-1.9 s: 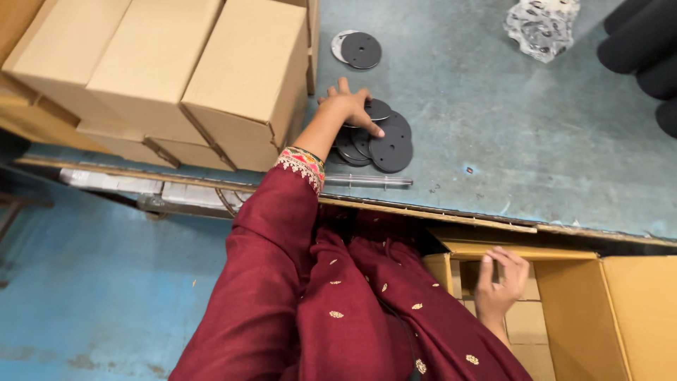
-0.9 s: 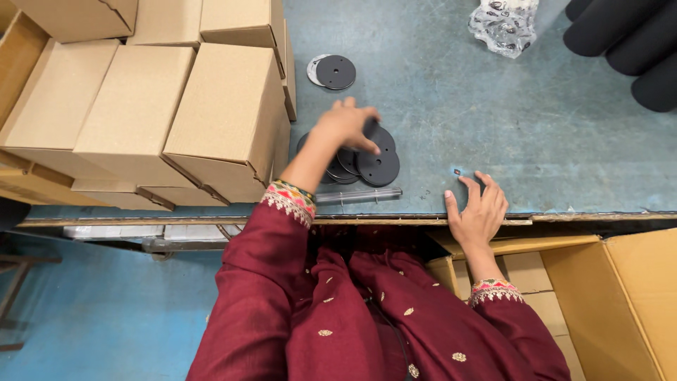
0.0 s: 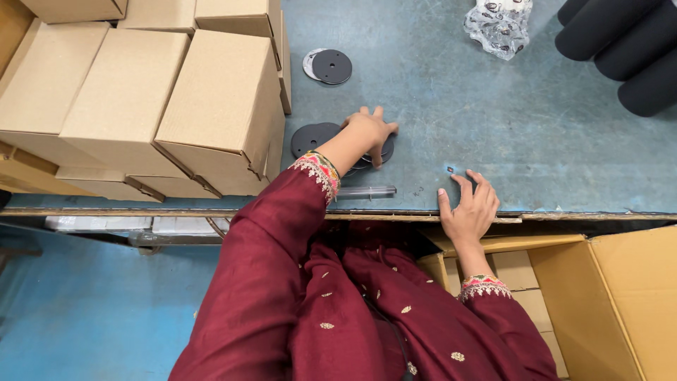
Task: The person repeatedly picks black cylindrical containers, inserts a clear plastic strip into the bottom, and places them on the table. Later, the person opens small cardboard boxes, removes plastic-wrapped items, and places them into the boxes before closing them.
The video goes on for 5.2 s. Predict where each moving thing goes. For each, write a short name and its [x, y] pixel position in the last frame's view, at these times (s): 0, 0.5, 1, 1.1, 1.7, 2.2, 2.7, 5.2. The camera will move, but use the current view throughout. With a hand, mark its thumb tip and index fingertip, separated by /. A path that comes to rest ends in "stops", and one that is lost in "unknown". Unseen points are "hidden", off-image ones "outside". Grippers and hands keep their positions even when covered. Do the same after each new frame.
stack of black discs: [372, 146] [363, 153] [345, 151] [347, 152] [349, 155] [323, 140] [321, 134] hidden
left hand: [375, 170]/[394, 133] [358, 179]/[384, 143] [344, 174]/[364, 135] [344, 174]/[364, 138] [341, 183]/[372, 147] [329, 166]/[337, 114] [330, 157]/[326, 110] unknown

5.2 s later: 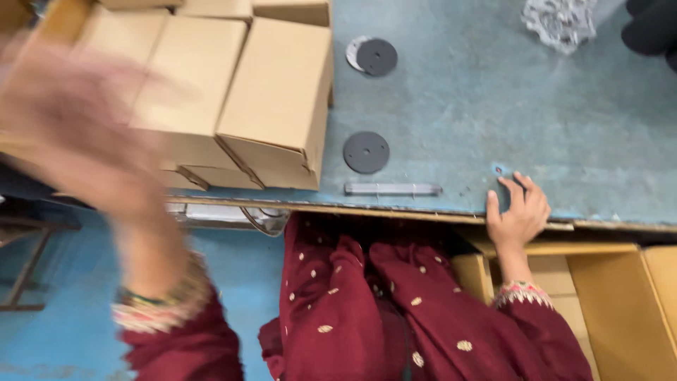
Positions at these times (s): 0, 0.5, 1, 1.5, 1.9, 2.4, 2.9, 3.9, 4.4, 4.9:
black disc with holes: [366, 152] [372, 152] [386, 67] [366, 87] [389, 65] [378, 56] [376, 56] hidden hidden hidden
right hand: [492, 192]/[502, 181] [492, 195]/[503, 181] [490, 197]/[501, 182] [491, 198]/[500, 183] [492, 198]/[500, 182] [492, 199]/[500, 182] [494, 199]/[503, 182] [505, 189]/[510, 182] [504, 190]/[510, 181] [513, 214]/[517, 209]

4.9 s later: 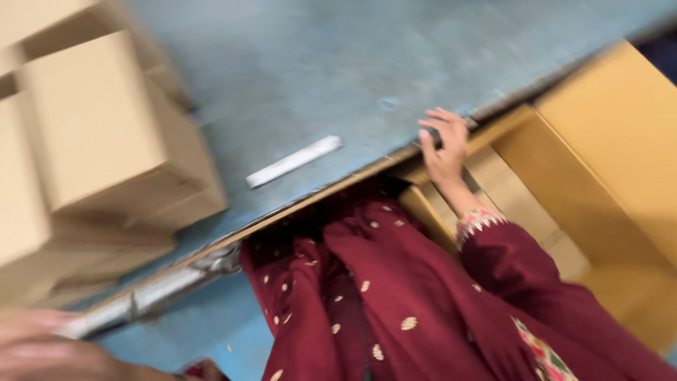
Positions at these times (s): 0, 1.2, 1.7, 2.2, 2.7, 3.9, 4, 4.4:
small cardboard box: hidden [488, 168] [475, 173] [512, 168] [404, 86] [386, 77] [386, 77] [374, 84]
left hand: [177, 339]/[134, 305] [384, 157]/[379, 153] [387, 162]/[381, 158] [380, 168]/[376, 162] [356, 166]/[356, 160] [400, 85]/[378, 30] [402, 87]/[381, 29] outside
right hand: [424, 133]/[424, 126] [464, 177]/[502, 148] [454, 184]/[493, 152] [511, 188]/[563, 132] [406, 95]/[439, 8] [368, 125]/[418, 88] [367, 126]/[419, 87] [367, 127]/[428, 73]

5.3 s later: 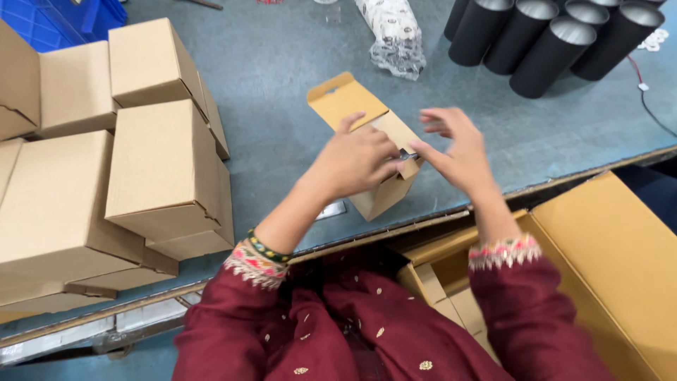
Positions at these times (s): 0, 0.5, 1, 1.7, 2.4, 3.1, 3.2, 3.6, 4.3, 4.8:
small cardboard box: [379, 169] [368, 166] [376, 168] [374, 177] [384, 182] [369, 177] [369, 177] [351, 178] [350, 163] [339, 185]
black cylindrical container: hidden [360, 154] [360, 154] [360, 154] [364, 155] [367, 156] [366, 152] [365, 139] [475, 104] [444, 99]
clear plastic bag: hidden [354, 147] [354, 147] [373, 134] [373, 166] [348, 163] [348, 163] [336, 157] [418, 118] [398, 147]
left hand: [391, 162]/[388, 150] [361, 180]/[349, 172] [351, 179]/[346, 173] [381, 159]/[376, 160] [356, 183]/[357, 165] [375, 201]/[328, 153] [375, 199]/[330, 153] [362, 196]/[313, 148] [370, 193]/[317, 143] [386, 146]/[406, 121]
right hand: [414, 146]/[426, 117] [381, 159]/[398, 126] [426, 112]/[419, 125] [391, 152]/[388, 147] [376, 176]/[379, 167] [378, 176]/[369, 175] [375, 178]/[367, 178] [355, 157]/[354, 142] [488, 66]/[492, 52] [474, 59]/[471, 50]

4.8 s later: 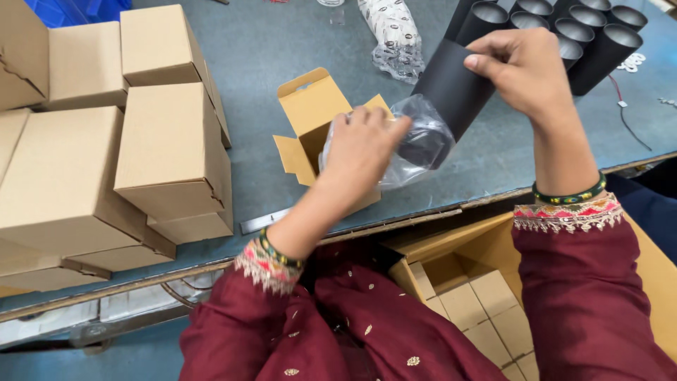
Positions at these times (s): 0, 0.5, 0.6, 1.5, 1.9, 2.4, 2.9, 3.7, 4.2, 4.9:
small cardboard box: [333, 159] [333, 159] [333, 159] [346, 161] [344, 167] [338, 162] [341, 142] [347, 147] [350, 162] [36, 68]
black cylindrical container: [446, 97] [454, 112] [446, 103] [425, 101] stops
clear plastic bag: [400, 143] [363, 133] [358, 139] hidden hidden hidden hidden hidden hidden hidden
left hand: [389, 141]/[409, 118] [343, 149]/[343, 142] [343, 160]/[340, 155] [339, 142]/[320, 115] [340, 141]/[331, 115] [361, 148]/[354, 131] [361, 177]/[358, 167] [362, 179]/[356, 163] [385, 174]/[382, 119] [122, 52]/outside
right hand: [473, 64]/[471, 57] [460, 85]/[461, 78] [448, 84]/[450, 78] [366, 136]/[358, 122] [372, 130]/[376, 105] [365, 183]/[372, 172] [370, 181]/[376, 166] [368, 174]/[379, 162] [386, 156]/[391, 154] [431, 177]/[445, 164]

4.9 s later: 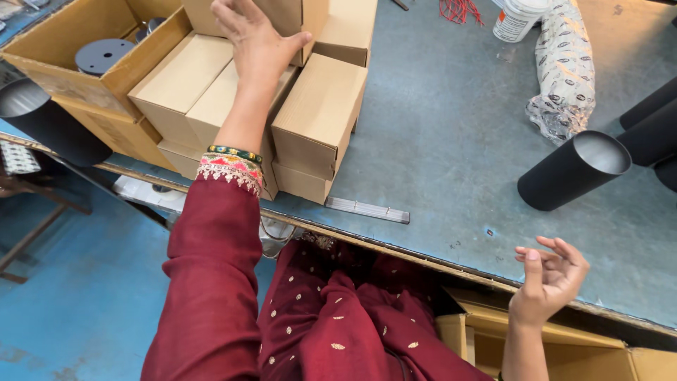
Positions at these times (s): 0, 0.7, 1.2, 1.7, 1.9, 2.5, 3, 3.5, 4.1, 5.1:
small cardboard box: [465, 345] [465, 345] [465, 345] [461, 342] [460, 343] [602, 343] [455, 193] [475, 195] [479, 208] [474, 203]
right hand: [534, 252]/[556, 248] [588, 374]/[591, 371] [463, 379]/[467, 369] [421, 339]/[467, 326] [417, 342]/[455, 341] outside/[661, 341] [479, 192]/[509, 175] [451, 242]/[495, 226] [480, 242]/[507, 245] [518, 211]/[531, 200]

